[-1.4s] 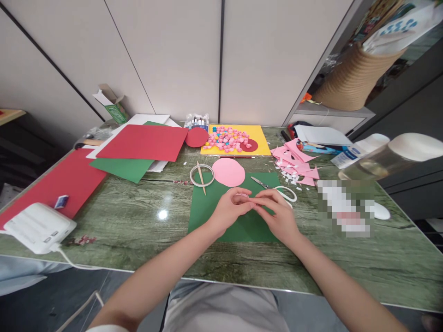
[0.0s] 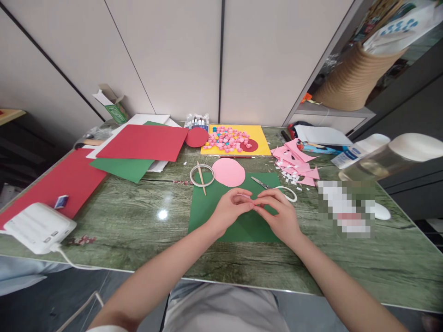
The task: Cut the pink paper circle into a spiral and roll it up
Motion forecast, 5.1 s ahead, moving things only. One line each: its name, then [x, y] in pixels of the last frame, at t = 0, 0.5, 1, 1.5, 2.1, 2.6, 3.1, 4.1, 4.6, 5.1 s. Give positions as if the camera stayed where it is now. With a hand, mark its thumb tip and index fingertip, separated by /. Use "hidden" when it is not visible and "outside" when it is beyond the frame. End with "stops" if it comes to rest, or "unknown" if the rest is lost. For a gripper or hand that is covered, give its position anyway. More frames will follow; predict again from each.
right hand: [257, 206]/[253, 204] [257, 206]/[246, 201] [257, 206]/[256, 208] [257, 206]/[256, 205] [257, 206]/[246, 201] [257, 206]/[255, 207] [257, 205]/[255, 204] [257, 207]/[260, 211] [256, 206]/[250, 203] [256, 207]/[250, 205]

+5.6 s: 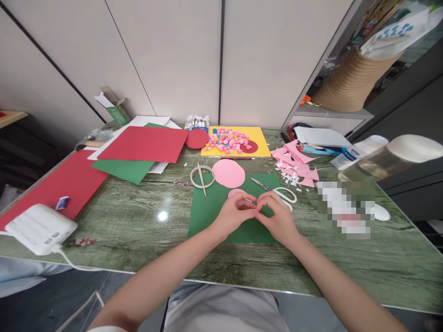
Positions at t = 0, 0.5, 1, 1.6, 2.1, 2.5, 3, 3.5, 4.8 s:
left hand: [261, 212]/[256, 203] [255, 206]/[252, 197] [256, 209]/[253, 199] [258, 207]/[252, 196] [257, 207]/[250, 194] [262, 213]/[255, 199] [257, 206]/[251, 194] [258, 209]/[252, 195] [257, 210]/[254, 198]
right hand: [256, 208]/[259, 212] [256, 207]/[249, 203] [257, 207]/[253, 206] [256, 207]/[256, 207] [256, 207]/[249, 204] [256, 208]/[257, 213] [257, 207]/[253, 205] stops

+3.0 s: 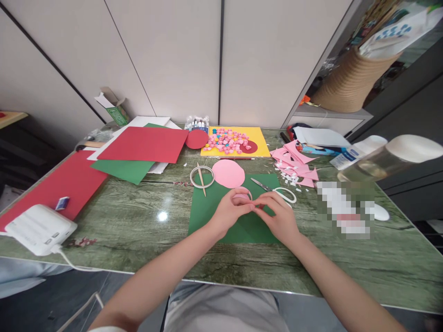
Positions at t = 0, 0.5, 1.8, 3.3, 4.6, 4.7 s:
left hand: [256, 207]/[250, 194] [258, 209]/[252, 195] [256, 210]/[254, 198] stops

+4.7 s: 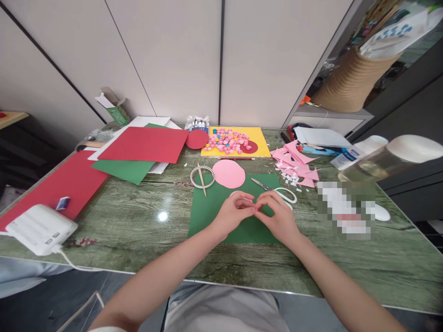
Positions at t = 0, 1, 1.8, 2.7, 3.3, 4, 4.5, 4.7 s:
right hand: [256, 207]/[257, 210] [256, 207]/[249, 204] [255, 208]/[256, 211] [256, 207]/[253, 208] [256, 207]/[253, 206] [256, 208]/[259, 212] [257, 207]/[251, 204] [257, 208]/[250, 205]

